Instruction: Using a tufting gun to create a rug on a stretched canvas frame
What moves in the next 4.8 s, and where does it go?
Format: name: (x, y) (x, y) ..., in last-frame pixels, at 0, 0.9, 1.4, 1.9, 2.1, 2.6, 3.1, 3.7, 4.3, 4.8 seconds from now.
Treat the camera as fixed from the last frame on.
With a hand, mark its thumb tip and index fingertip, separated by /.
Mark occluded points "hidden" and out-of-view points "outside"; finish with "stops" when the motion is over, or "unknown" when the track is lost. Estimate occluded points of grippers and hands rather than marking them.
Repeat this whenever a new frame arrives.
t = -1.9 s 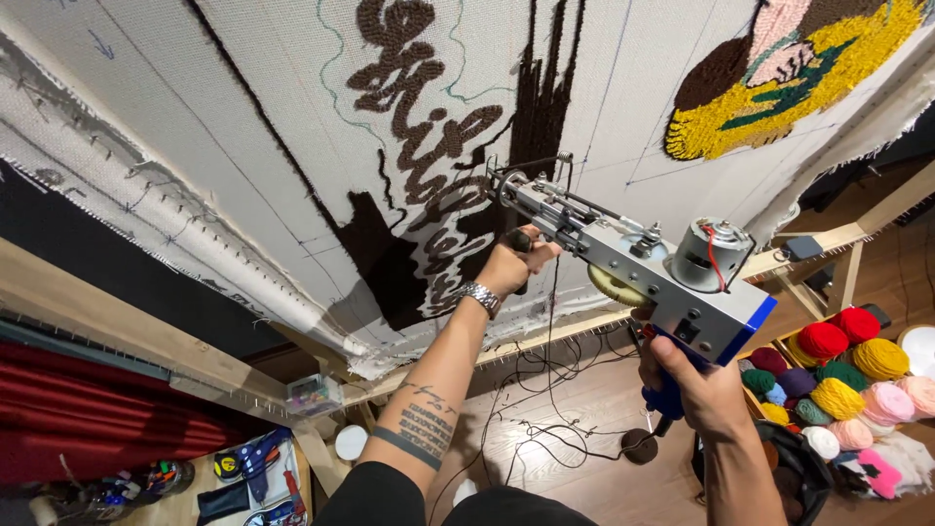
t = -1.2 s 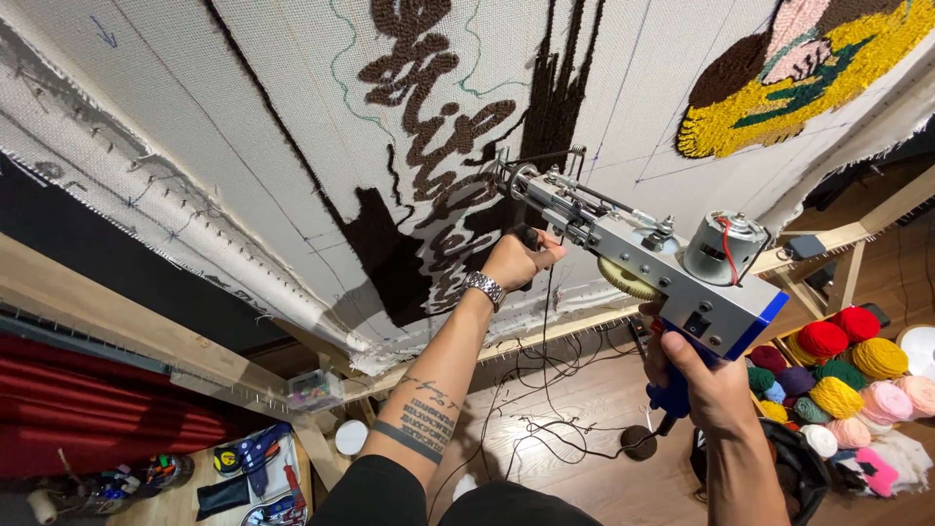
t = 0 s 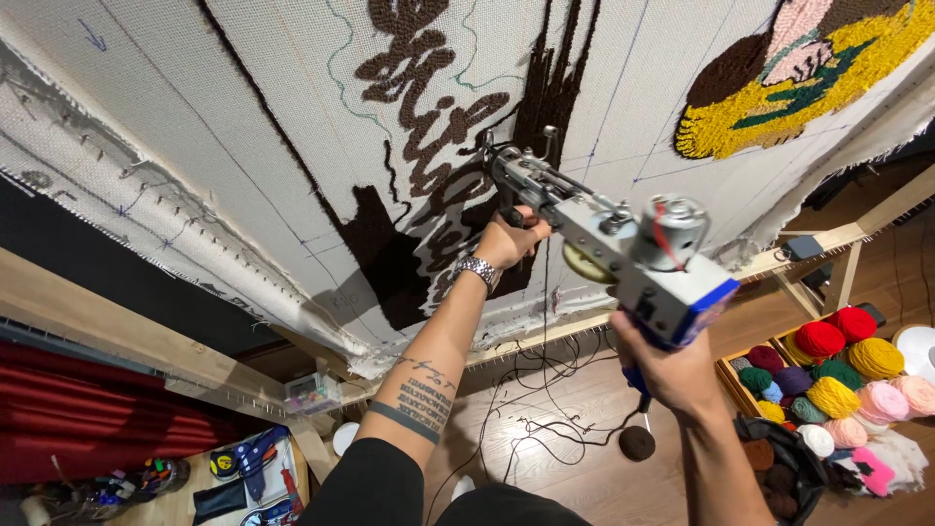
silver and blue tufting gun: (614, 251) (601, 245) (606, 246) (685, 275) (705, 283) (739, 305) (732, 315) (693, 309) (471, 305) (441, 331)
left hand: (549, 229)/(548, 228) (537, 208)/(479, 196) (539, 206)/(527, 195) (583, 238)/(577, 253) (595, 237)/(569, 217) (627, 248)/(608, 261) (557, 207)/(563, 190) (550, 290)/(549, 250) (411, 328)/(414, 314) (372, 334)/(373, 325)
right hand: (609, 313)/(620, 325) (596, 317)/(598, 304) (591, 312)/(594, 296) (669, 352)/(680, 362) (687, 359)/(692, 359) (729, 389)/(720, 361) (729, 399)/(717, 379) (708, 382)/(696, 365) (562, 198)/(532, 190) (469, 178)/(477, 144)

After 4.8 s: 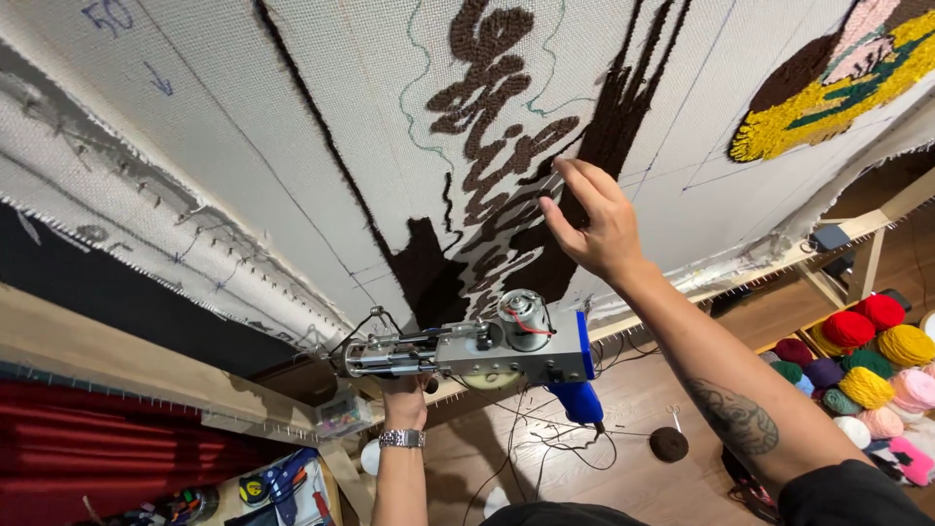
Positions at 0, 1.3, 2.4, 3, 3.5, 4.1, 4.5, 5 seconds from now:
silver and blue tufting gun: (489, 351) (498, 366) (522, 378) (526, 381) (530, 378) stops
left hand: (417, 358)/(418, 348) (428, 321)/(440, 314) (442, 337)/(454, 326) (441, 343)/(453, 333) (452, 350)/(459, 333) (455, 355)/(463, 342) stops
right hand: (544, 200)/(554, 164) (524, 211)/(548, 156) (532, 204)/(549, 151) (533, 205)/(549, 153) (539, 212)/(551, 160) (541, 214)/(560, 162) (538, 209)/(555, 160) (539, 207)/(554, 155)

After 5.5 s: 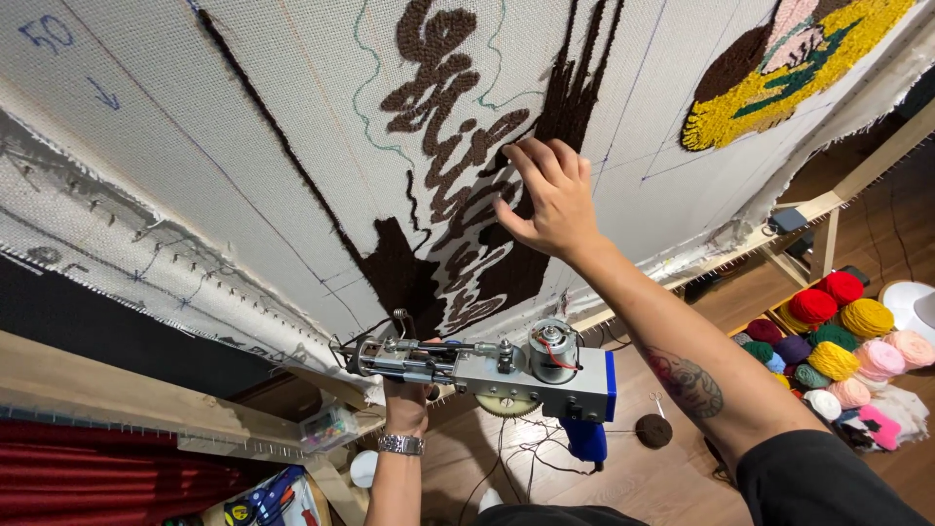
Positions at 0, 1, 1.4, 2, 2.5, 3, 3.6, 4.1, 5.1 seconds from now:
silver and blue tufting gun: (507, 374) (506, 374) (511, 378) (506, 383) (512, 391) (613, 337) (754, 307) (746, 289) (700, 288)
left hand: (436, 360)/(439, 351) (441, 361)/(441, 355) (446, 366)/(445, 361) (444, 375)/(442, 371) (457, 390)/(453, 387) (528, 342)/(520, 343) (638, 308)/(623, 320) (622, 295)/(630, 292) (606, 264)/(588, 254)
right hand: (495, 198)/(507, 150) (493, 198)/(505, 148) (496, 211)/(509, 157) (499, 210)/(505, 155) (517, 221)/(512, 166) (763, 379)/(725, 376) (776, 378)/(778, 365) (766, 359)/(772, 353) (709, 378)/(723, 364)

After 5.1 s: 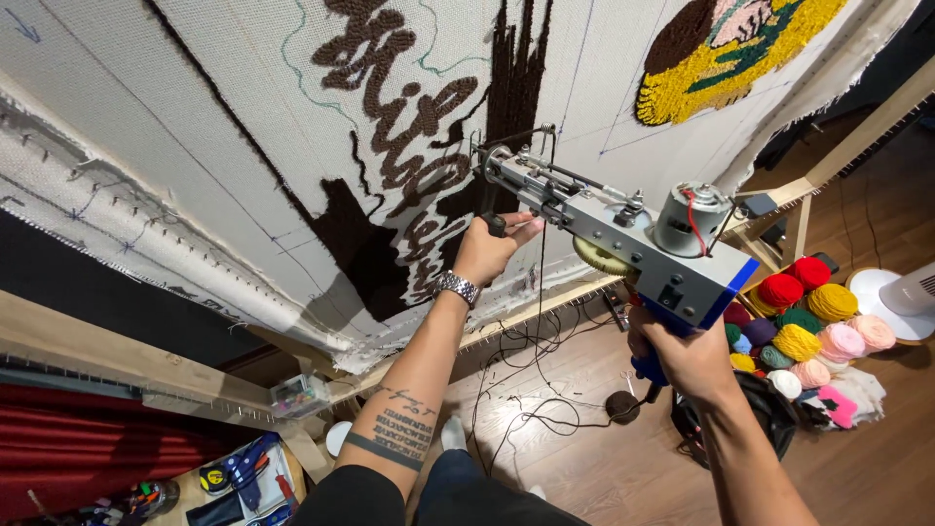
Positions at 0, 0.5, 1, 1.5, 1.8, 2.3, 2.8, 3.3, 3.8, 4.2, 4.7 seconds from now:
silver and blue tufting gun: (625, 245) (614, 237) (589, 223) (563, 222) (554, 218) (561, 211) (581, 223) (650, 253) (631, 253) (619, 247) (614, 244)
left hand: (544, 225)/(532, 217) (532, 216)/(522, 209) (513, 200)/(504, 194) (498, 196)/(494, 190) (483, 182)/(495, 181) (495, 181)/(495, 173) (505, 195)/(501, 181) (561, 215)/(562, 222) (556, 231)/(542, 224) (545, 227)/(529, 220) (542, 228)/(539, 226)
right hand: (623, 327)/(636, 314) (619, 301)/(623, 320) (594, 286)/(603, 302) (551, 273)/(552, 295) (549, 273)/(544, 267) (556, 260)/(548, 254) (580, 319)/(605, 287) (658, 328)/(661, 323) (642, 334)/(642, 345) (629, 326)/(632, 333) (624, 324)/(628, 325)

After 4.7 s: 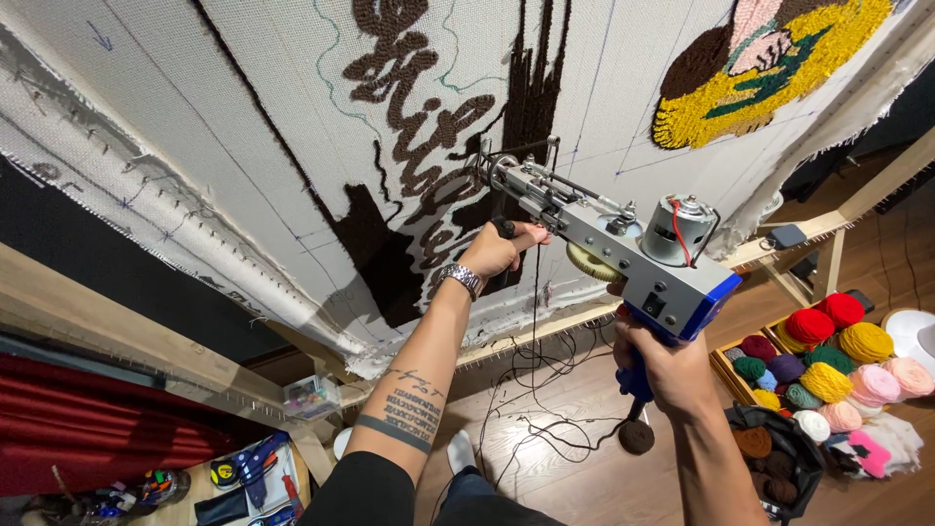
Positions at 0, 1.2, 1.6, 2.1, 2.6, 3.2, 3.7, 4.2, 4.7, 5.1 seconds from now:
silver and blue tufting gun: (615, 251) (568, 227) (570, 221) (576, 216) (618, 247) (673, 258) (676, 269) (648, 269) (632, 261) (631, 257)
left hand: (547, 235)/(545, 234) (514, 204)/(508, 197) (514, 196)/(506, 187) (516, 182)/(516, 183) (547, 217)/(523, 220) (576, 219)/(577, 218) (474, 162)/(488, 164) (518, 242)/(518, 209) (553, 232)/(540, 225) (554, 233)/(543, 241)
right hand: (619, 328)/(622, 328) (563, 282)/(564, 278) (558, 274)/(552, 271) (573, 280)/(569, 268) (625, 319)/(627, 316) (661, 333)/(667, 344) (671, 342)/(670, 338) (650, 336)/(647, 330) (638, 328)/(638, 332) (638, 328)/(635, 327)

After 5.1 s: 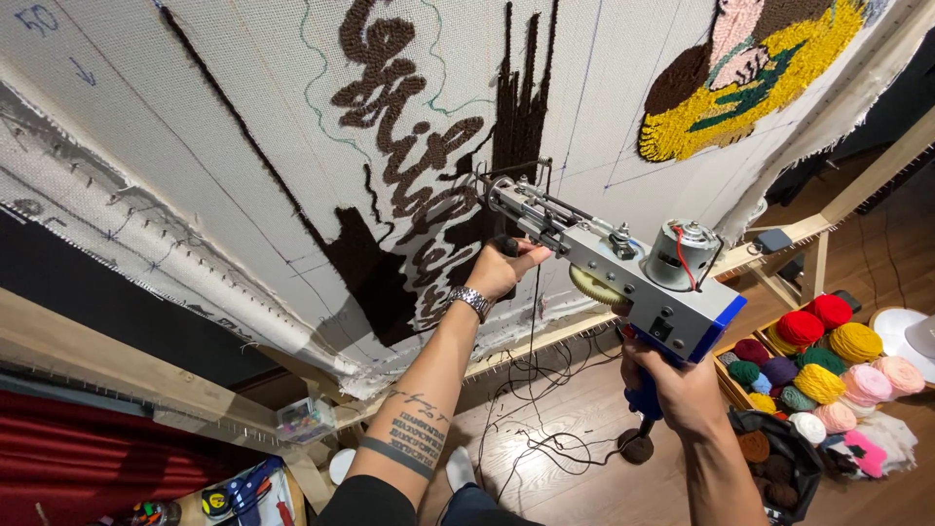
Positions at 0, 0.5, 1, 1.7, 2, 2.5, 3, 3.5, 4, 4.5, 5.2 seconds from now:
silver and blue tufting gun: (622, 275) (618, 272) (585, 255) (556, 244) (559, 235) (567, 232) (617, 262) (644, 277) (667, 275) (628, 269) (618, 264)
left hand: (545, 252)/(535, 259) (544, 256)/(538, 260) (513, 232)/(501, 227) (509, 219)/(505, 217) (502, 217)/(499, 206) (513, 205)/(509, 193) (546, 239)/(532, 236) (562, 249)/(546, 254) (572, 244)/(570, 256) (554, 258)/(548, 258) (545, 259)/(542, 257)
right hand: (633, 346)/(630, 345) (630, 345)/(627, 345) (591, 321)/(607, 296) (558, 295)/(553, 281) (553, 281)/(552, 297) (555, 284)/(557, 311) (633, 340)/(650, 328) (661, 359)/(658, 340) (666, 351)/(667, 348) (632, 344)/(635, 350) (625, 338)/(626, 338)

